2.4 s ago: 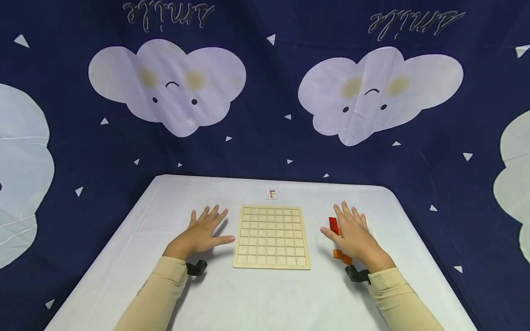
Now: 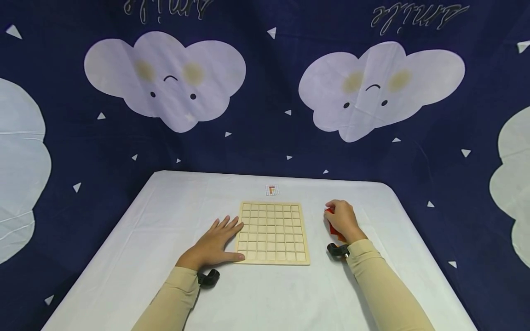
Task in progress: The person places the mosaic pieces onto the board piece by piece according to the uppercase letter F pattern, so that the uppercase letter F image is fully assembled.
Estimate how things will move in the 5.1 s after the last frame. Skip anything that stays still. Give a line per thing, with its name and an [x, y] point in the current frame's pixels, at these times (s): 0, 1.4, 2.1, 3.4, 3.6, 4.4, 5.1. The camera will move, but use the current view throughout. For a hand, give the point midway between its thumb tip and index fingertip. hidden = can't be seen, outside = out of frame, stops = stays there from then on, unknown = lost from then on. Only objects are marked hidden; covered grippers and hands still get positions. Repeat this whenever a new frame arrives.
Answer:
red square tile: [330, 211] [284, 210] [272, 212] [262, 213] stops
right hand: [327, 209] [280, 210] [269, 213] [260, 212] [265, 211] [312, 208] [334, 223]

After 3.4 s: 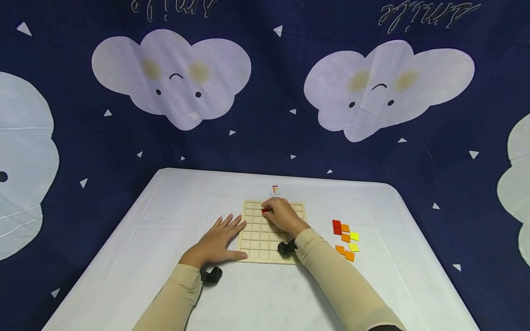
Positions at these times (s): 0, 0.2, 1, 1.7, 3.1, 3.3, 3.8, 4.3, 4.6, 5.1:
red square tile: [336, 223] [336, 223] [336, 223] [336, 223] [335, 221] [334, 220] [330, 217] [317, 211] [309, 210] [300, 209]
right hand: [263, 211] [268, 210] [315, 208] [338, 224] [337, 222] [336, 221] [330, 218] [319, 211] [310, 209] [301, 208]

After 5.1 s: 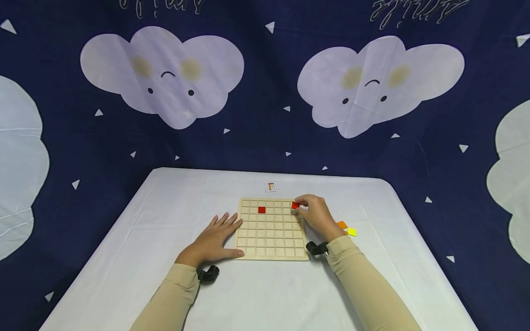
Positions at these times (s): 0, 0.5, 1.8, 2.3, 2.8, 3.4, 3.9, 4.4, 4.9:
red square tile: [296, 206] [286, 209] [270, 210] stops
right hand: [297, 205] [287, 208] [269, 209] [269, 209] [270, 209] [277, 209] [289, 213] [303, 211] [323, 213]

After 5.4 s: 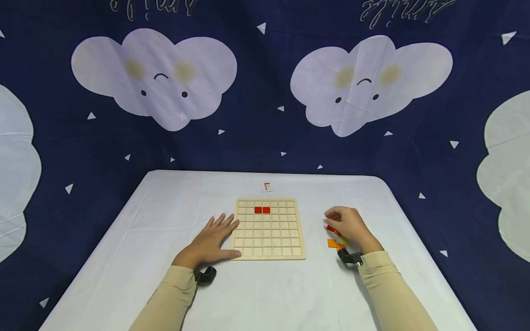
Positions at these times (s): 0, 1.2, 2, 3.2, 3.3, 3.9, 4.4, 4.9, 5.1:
red square tile: [330, 228] [331, 225] [327, 222] [299, 213] [297, 212] [288, 212] [279, 211] [274, 210] [274, 210]
right hand: [327, 218] [329, 228] [324, 222] [297, 213] [296, 213] [286, 211] [276, 212] [272, 210] [272, 210]

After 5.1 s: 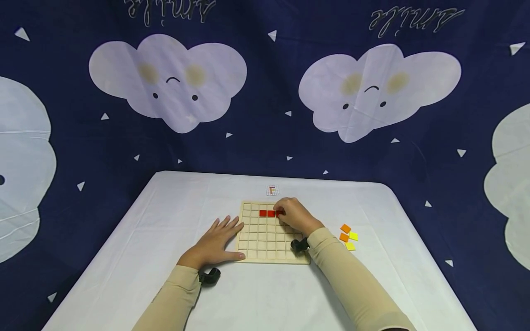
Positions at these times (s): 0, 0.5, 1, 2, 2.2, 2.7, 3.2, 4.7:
orange square tile: hidden hidden hidden [345, 227] [345, 227] [345, 227] [344, 228] [326, 219]
right hand: [277, 213] [277, 213] [284, 213] [334, 220] [343, 225] [348, 229] [347, 229] [327, 220]

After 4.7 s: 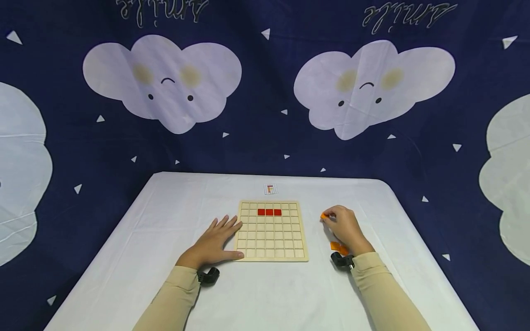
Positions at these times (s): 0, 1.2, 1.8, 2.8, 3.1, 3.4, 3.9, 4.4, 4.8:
orange square tile: [324, 217] [286, 215] [269, 219] [260, 219] stops
right hand: [325, 218] [285, 215] [269, 219] [259, 219] [259, 219] [260, 219] [264, 221] [290, 221] [313, 223]

